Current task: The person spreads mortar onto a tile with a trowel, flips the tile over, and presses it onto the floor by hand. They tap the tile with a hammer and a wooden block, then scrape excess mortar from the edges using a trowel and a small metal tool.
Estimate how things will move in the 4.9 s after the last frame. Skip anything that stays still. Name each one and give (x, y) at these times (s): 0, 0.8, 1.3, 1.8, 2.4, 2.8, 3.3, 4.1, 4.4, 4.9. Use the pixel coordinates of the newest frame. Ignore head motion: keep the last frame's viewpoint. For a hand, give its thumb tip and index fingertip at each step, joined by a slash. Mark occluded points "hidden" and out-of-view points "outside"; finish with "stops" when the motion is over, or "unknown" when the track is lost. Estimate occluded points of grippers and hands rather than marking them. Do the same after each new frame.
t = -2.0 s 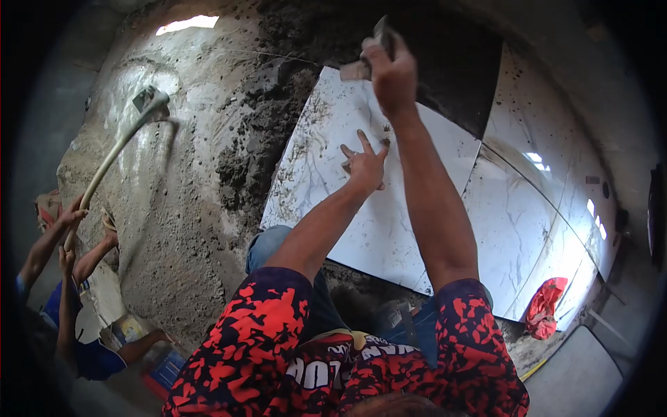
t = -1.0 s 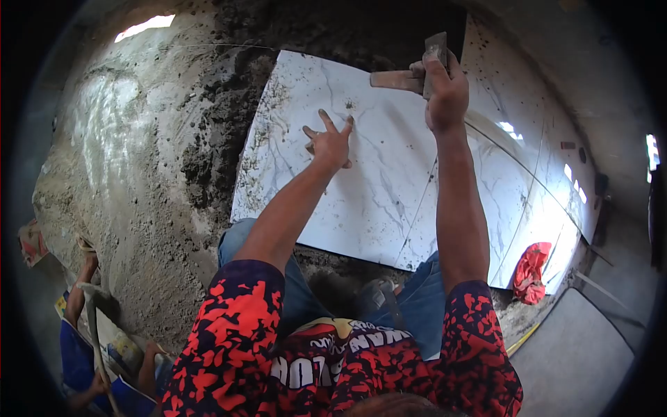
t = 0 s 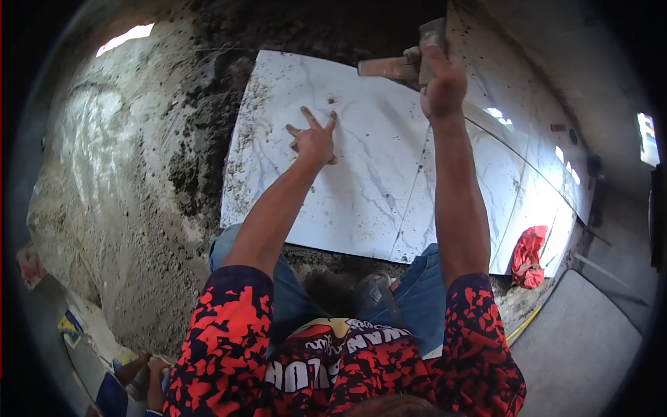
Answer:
hammer with wooden handle: (406, 69) (254, 65) (339, 71) (431, 145) (356, 148) (264, 145) (211, 173) (382, 175) (394, 186) (406, 200)
left hand: (331, 160)/(332, 109) (329, 158)/(330, 110) (332, 159)/(325, 114) (332, 159)/(320, 125) (344, 201)/(342, 179) (335, 195)/(333, 182) (338, 189)/(340, 171) (335, 192)/(333, 178) (338, 195)/(337, 186) (331, 189)/(332, 181)
right hand: (417, 42)/(410, 42) (242, 44)/(252, 35) (348, 32)/(345, 35) (461, 119)/(456, 113) (378, 118)/(374, 114) (255, 111)/(261, 103) (195, 140)/(199, 140) (409, 142)/(404, 139) (424, 158)/(419, 150) (435, 176)/(434, 166)

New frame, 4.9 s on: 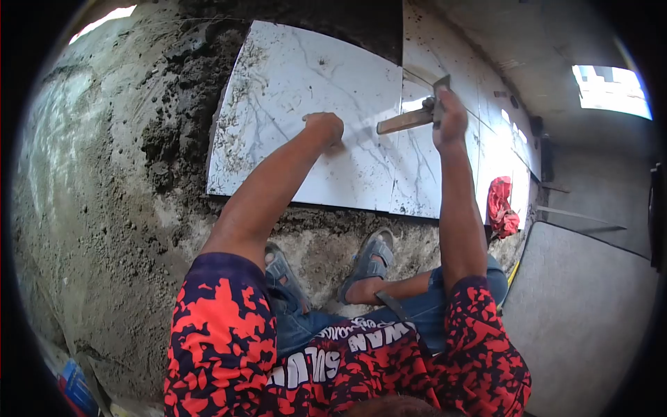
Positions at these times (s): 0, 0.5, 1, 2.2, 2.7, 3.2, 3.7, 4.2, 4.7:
hammer with wooden handle: (418, 117) (389, 115) (304, 95) (389, 111) (414, 129) (405, 125) (321, 125) (235, 148) (267, 153)
left hand: (331, 137)/(329, 132) (307, 94)/(307, 91) (228, 55)/(218, 43) (299, 254)/(297, 242) (301, 258)/(298, 245) (301, 256)/(296, 241) stops
right hand: (442, 88)/(436, 85) (410, 81)/(402, 76) (311, 55)/(304, 55) (412, 88)/(398, 80) (442, 109)/(433, 104) (434, 102)/(423, 94) (338, 93)/(323, 88) (222, 127)/(226, 100) (267, 137)/(266, 118)

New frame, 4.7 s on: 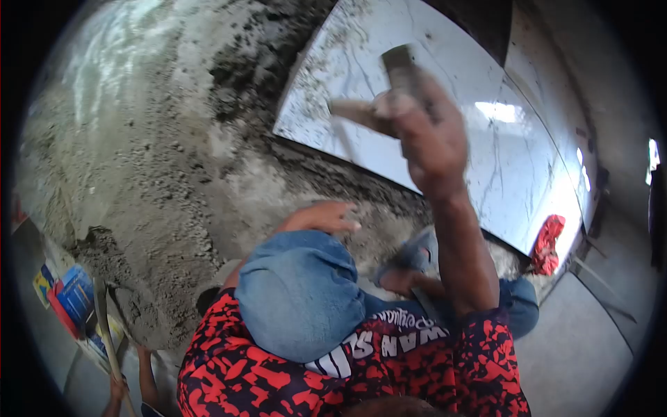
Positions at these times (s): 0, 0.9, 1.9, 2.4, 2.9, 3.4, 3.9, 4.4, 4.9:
hammer with wooden handle: (378, 111) (491, 168) (329, 98) (384, 115) (497, 184) (495, 199) (536, 203) (516, 199) (523, 190)
left hand: (359, 225)/(353, 205) (370, 134)/(368, 119) (362, 229)/(360, 214) (364, 229)/(361, 214) (380, 121)/(383, 103) (386, 123)/(406, 97) (372, 138)/(406, 109) stops
right hand: (389, 92)/(383, 71) (528, 159)/(516, 148) (337, 96)/(337, 57) (409, 108)/(394, 70) (528, 186)/(521, 167) (510, 202)/(508, 181) (553, 198)/(551, 173) (522, 203)/(519, 184) (529, 199)/(524, 181)

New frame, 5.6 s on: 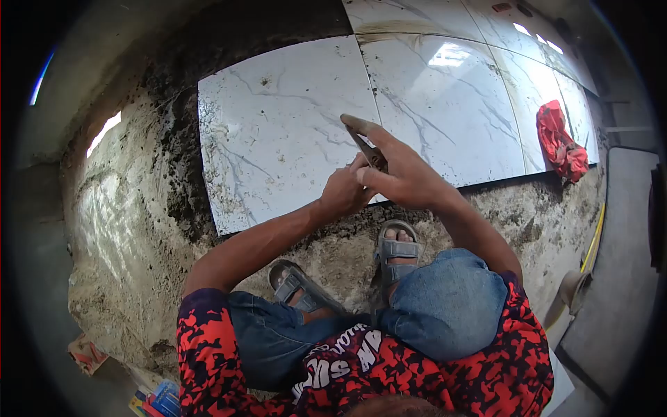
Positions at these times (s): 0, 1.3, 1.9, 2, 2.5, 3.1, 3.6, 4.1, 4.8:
hammer with wooden handle: (369, 154) (381, 148) (382, 151) (385, 155) (384, 139) (369, 87) (347, 34) (334, 15) (327, 11)
left hand: (381, 183)/(379, 159) (297, 183)/(294, 137) (297, 187)/(294, 140) (297, 189)/(294, 143) (298, 184)/(294, 138) (291, 154)/(277, 112) stops
right hand: (361, 171)/(349, 113) (383, 149)/(370, 105) (381, 161)/(366, 125) (385, 160)/(367, 121) (390, 139)/(375, 100) (370, 62)/(366, 34) outside outside outside

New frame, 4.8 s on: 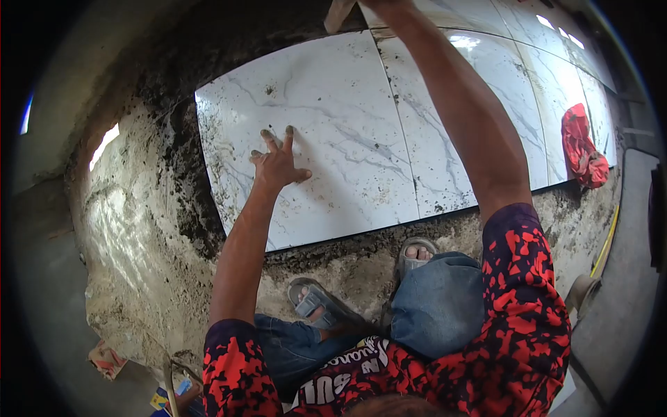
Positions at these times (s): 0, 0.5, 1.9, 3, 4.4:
hammer with wooden handle: (341, 10) (355, 12) (190, 77) hidden hidden
left hand: (306, 174)/(285, 124) (306, 173)/(286, 123) (306, 174)/(284, 126) (305, 171)/(285, 125) (238, 153)/(216, 147)
right hand: outside outside (161, 46)/(163, 26) (485, 256)/(495, 241) (227, 113)/(217, 87)

